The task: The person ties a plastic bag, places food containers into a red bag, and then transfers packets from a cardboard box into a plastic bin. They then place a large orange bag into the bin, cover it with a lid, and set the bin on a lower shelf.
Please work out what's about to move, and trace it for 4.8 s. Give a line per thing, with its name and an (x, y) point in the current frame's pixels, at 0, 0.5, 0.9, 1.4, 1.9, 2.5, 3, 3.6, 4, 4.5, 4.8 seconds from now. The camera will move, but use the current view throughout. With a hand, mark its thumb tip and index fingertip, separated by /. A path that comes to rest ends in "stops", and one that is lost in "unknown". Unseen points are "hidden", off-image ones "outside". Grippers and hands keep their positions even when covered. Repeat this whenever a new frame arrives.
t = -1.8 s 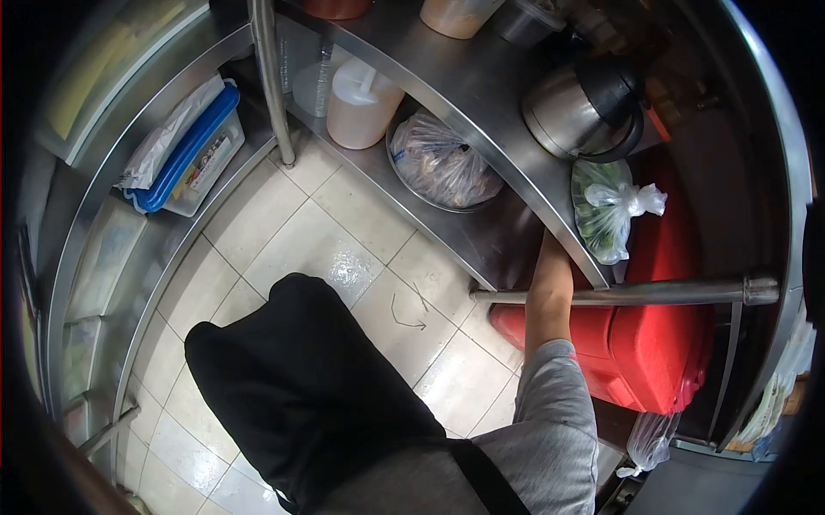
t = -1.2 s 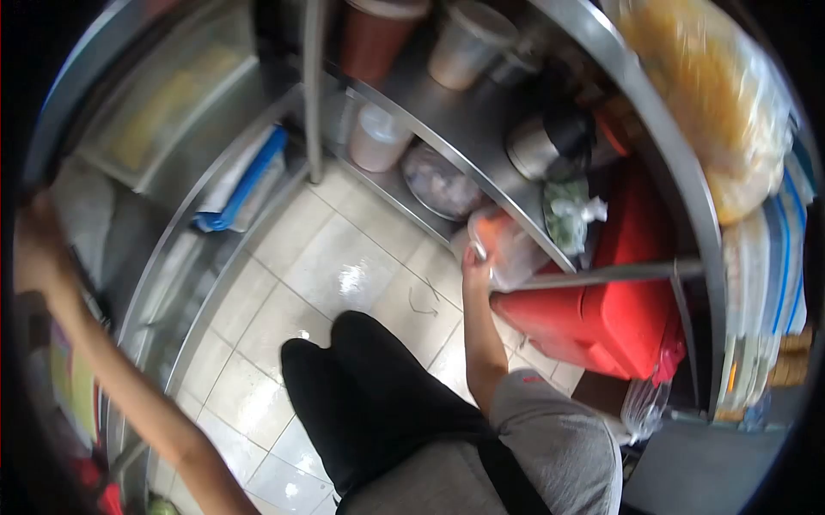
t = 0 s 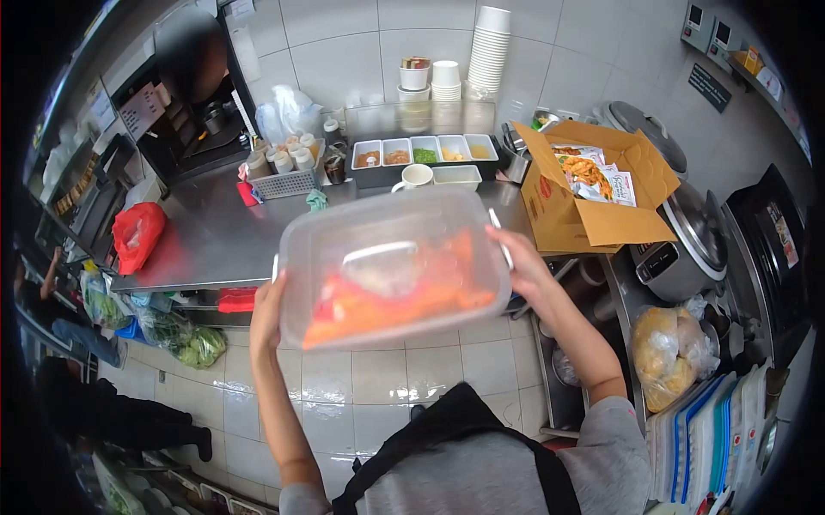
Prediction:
clear plastic bin: (393, 277) (418, 228) (418, 226) (425, 219) stops
clear plastic lid: (391, 264) (415, 222) (417, 217) (324, 159) (262, 251) stops
large orange breadcrumb bag: (393, 290) (419, 227) (424, 221) (424, 221) (413, 220) (399, 157) (269, 203) (287, 225) (291, 212) stops
bunch of cereal prawn packets: (588, 175) (588, 175) (588, 175) (588, 175) (588, 175) (588, 175) (588, 175) (588, 175) (574, 169) (597, 117) (567, 78)
left hand: (282, 272)/(299, 281) (335, 204)/(345, 216) (416, 195)/(412, 189) (306, 126)/(292, 142) (255, 232)/(243, 233) (347, 218)/(340, 203) (254, 230)/(233, 234) (266, 243)/(231, 248) (454, 130)/(446, 86) (578, 98)/(574, 88) (538, 59)/(539, 57)
right hand: (489, 227)/(477, 235) (500, 203)/(491, 216) (497, 209)/(480, 213) (510, 202)/(513, 201) (427, 225)/(424, 216) (390, 112)/(392, 111) (290, 191)/(282, 195) (365, 130)/(360, 126) (581, 168)/(589, 163) (629, 114)/(622, 108) (593, 187)/(591, 179)

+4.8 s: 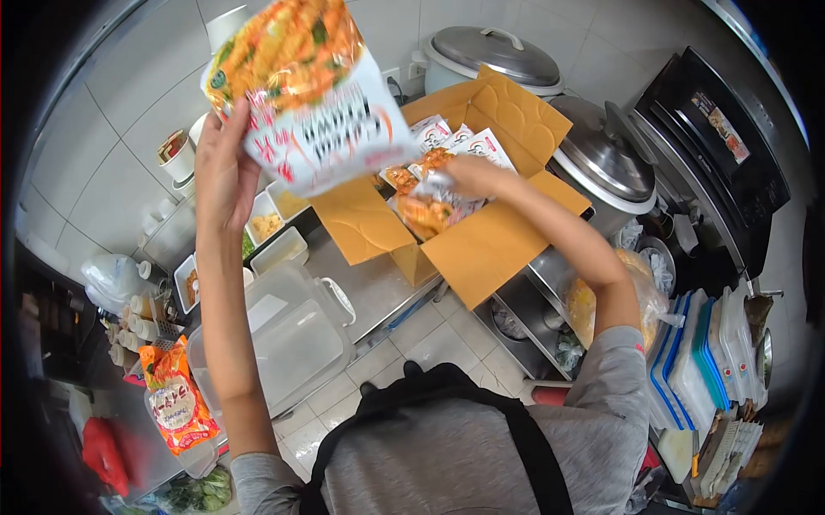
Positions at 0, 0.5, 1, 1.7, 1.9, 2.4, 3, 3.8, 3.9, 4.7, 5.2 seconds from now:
bunch of cereal prawn packets: (309, 100) (313, 206) (250, 227) (209, 269) (209, 280) (283, 342) (304, 326) stops
bunch of cereal prawn packets: hidden hidden (455, 179) (455, 179) (455, 179) (455, 179) (455, 179) (472, 180) (472, 177) (236, 154) (174, 316)
left hand: (243, 100)/(252, 86) (255, 198)/(263, 175) (164, 257)/(181, 231) (162, 270)/(165, 256) (171, 288)/(142, 275) (280, 347)/(285, 340) (298, 363)/(288, 343) (274, 322)/(282, 295) (273, 303)/(280, 274) (213, 201)/(231, 166) (164, 328)/(175, 302)
right hand: (451, 191)/(443, 178) (340, 159)/(340, 151) (376, 148)/(354, 129) (274, 288)/(255, 238) (224, 261)/(226, 233) (317, 326)/(310, 285) (321, 312)/(319, 273) (474, 163)/(462, 151) (473, 154)/(461, 142) (281, 102)/(283, 89) (169, 259)/(172, 250)

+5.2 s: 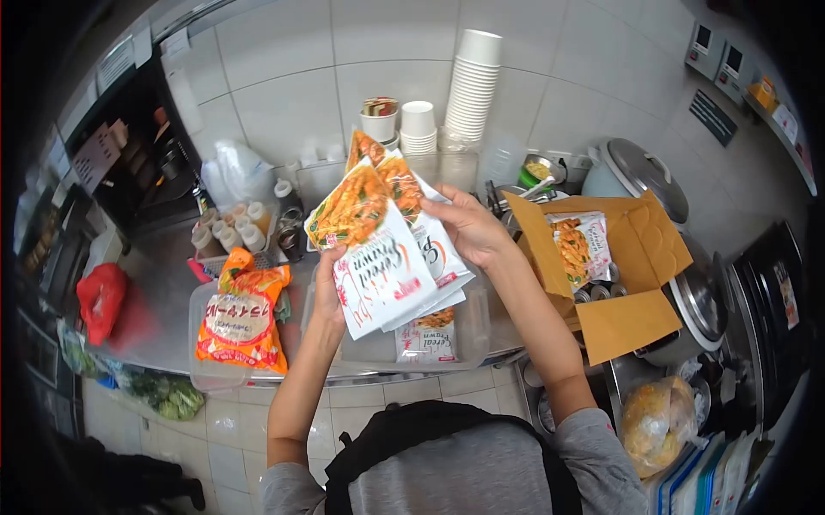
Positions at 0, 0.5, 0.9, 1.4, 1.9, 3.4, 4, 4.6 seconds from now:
bunch of cereal prawn packets: (384, 245) (355, 259) (360, 271) (371, 311) (369, 317) (378, 323) (383, 318) (383, 318)
bunch of cereal prawn packets: (580, 248) (580, 248) (580, 248) (580, 248) (580, 248) (580, 248) (584, 265) (585, 252)
left hand: (341, 247)/(360, 234) (289, 295)/(305, 273) (311, 283)/(330, 257) (361, 319)/(358, 296) (359, 304)/(335, 287) (390, 339)/(409, 308) (432, 346)/(459, 312) (455, 360)/(474, 328)
right hand: (423, 198)/(422, 193) (438, 206)/(435, 207) (403, 243)/(393, 239) (394, 323)/(390, 307) (391, 320)/(405, 333) (489, 306)/(485, 301) (592, 266)/(583, 241) (586, 248)/(575, 226)

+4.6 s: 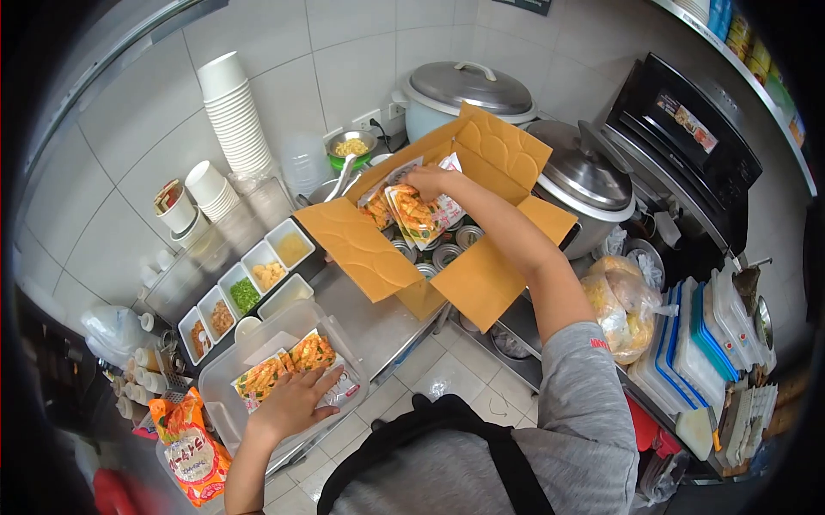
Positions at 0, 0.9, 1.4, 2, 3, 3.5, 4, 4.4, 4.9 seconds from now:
bunch of cereal prawn packets: (425, 206) (230, 302) (296, 371) (319, 385) (316, 372) (316, 372) (310, 384) stops
single cereal prawn packet: (378, 203) (378, 203) (378, 203) (378, 203) (378, 203) (388, 186) (229, 266) (264, 406) (259, 412)
left hand: (338, 412)/(337, 370) (226, 337)/(222, 304) (279, 376)/(288, 372) (302, 383)/(343, 364) (336, 412)/(348, 381) (337, 412)/(351, 381) (255, 377)/(183, 313) (237, 407)/(202, 382) (166, 416)/(165, 414)
right hand: (424, 202)/(401, 187) (231, 298)/(234, 233) (327, 342)/(317, 310) (334, 339)/(321, 306) (334, 339)/(319, 308) (390, 202)/(375, 190) (221, 212)/(229, 188) (264, 366)/(277, 354) (290, 413)/(266, 398)

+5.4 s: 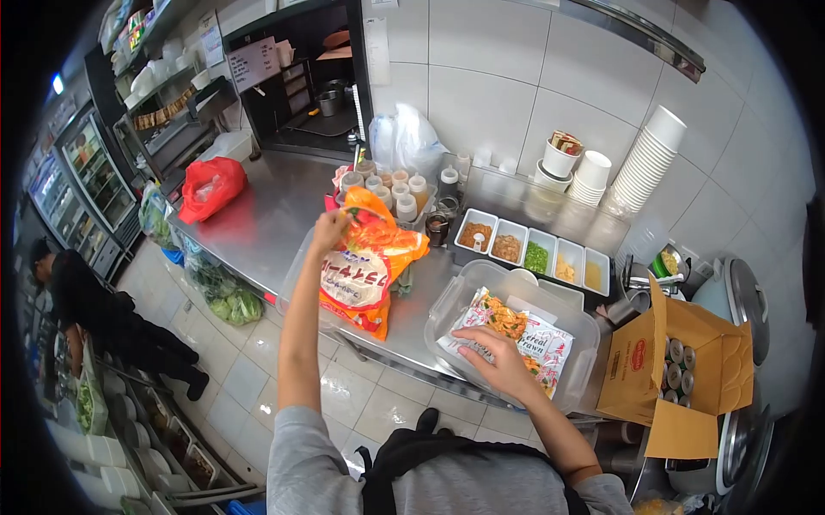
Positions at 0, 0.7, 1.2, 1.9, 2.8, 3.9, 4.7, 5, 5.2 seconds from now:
large orange breadcrumb bag: (362, 268) (299, 287) (261, 404) (227, 394) (222, 402) (502, 392) (504, 367) (509, 351) (509, 359)
left hand: (351, 217)/(349, 216) (162, 248)/(175, 217) (213, 417)/(190, 389) (197, 410)/(202, 392) (206, 411)/(200, 390) (387, 386)/(402, 363) (427, 309)/(403, 302) (437, 299)/(423, 299) (435, 318)/(425, 297)
right hand: (463, 354)/(459, 336) (378, 366)/(333, 331) (287, 398)/(267, 339) (197, 408)/(189, 361) (272, 403)/(283, 379) (539, 426)/(570, 360) (592, 388)/(595, 368) (599, 381)/(599, 363) (590, 383)/(588, 365)

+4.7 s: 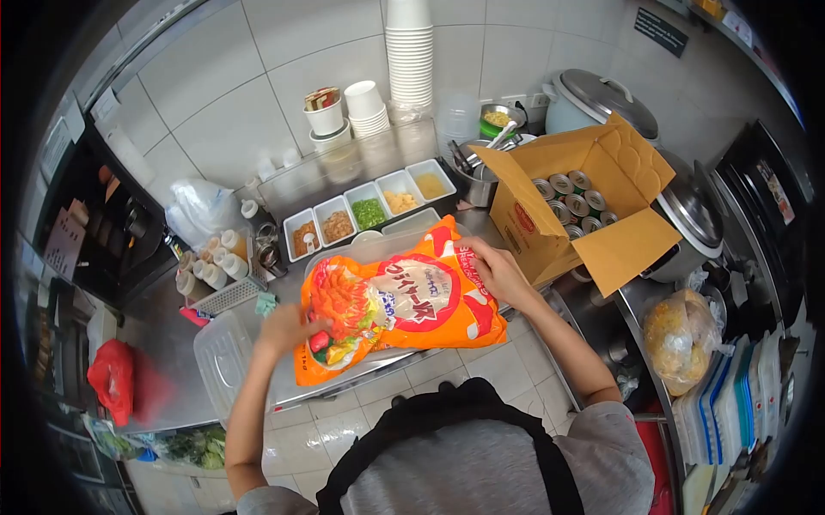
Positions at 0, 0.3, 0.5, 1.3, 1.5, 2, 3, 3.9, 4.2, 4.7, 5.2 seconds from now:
clear plastic lid: (229, 367) (229, 367) (229, 367) (229, 367) (229, 367) (229, 367) (229, 367) (234, 384) outside (270, 489) (272, 503)
large orange breadcrumb bag: (397, 303) (385, 288) (397, 294) (395, 292) (393, 290) (394, 287) (394, 296) (383, 294) stops
left hand: (313, 312)/(294, 321) (307, 299)/(301, 307) (324, 313)/(306, 305) (368, 350)/(381, 291) (360, 350)/(379, 295) (354, 335)/(354, 266) (337, 333)/(353, 277) (239, 430)/(237, 424) outside (286, 492)/(278, 485) outside/(295, 514)
right hand: (477, 260)/(464, 245) (475, 251)/(462, 239) (474, 258)/(459, 247) (464, 315)/(437, 254) (452, 307)/(436, 249) (429, 309)/(428, 240) (445, 310)/(440, 242) (345, 303)/(333, 265) (334, 321)/(326, 273) (318, 452)/(298, 442) (238, 495)/(222, 484)

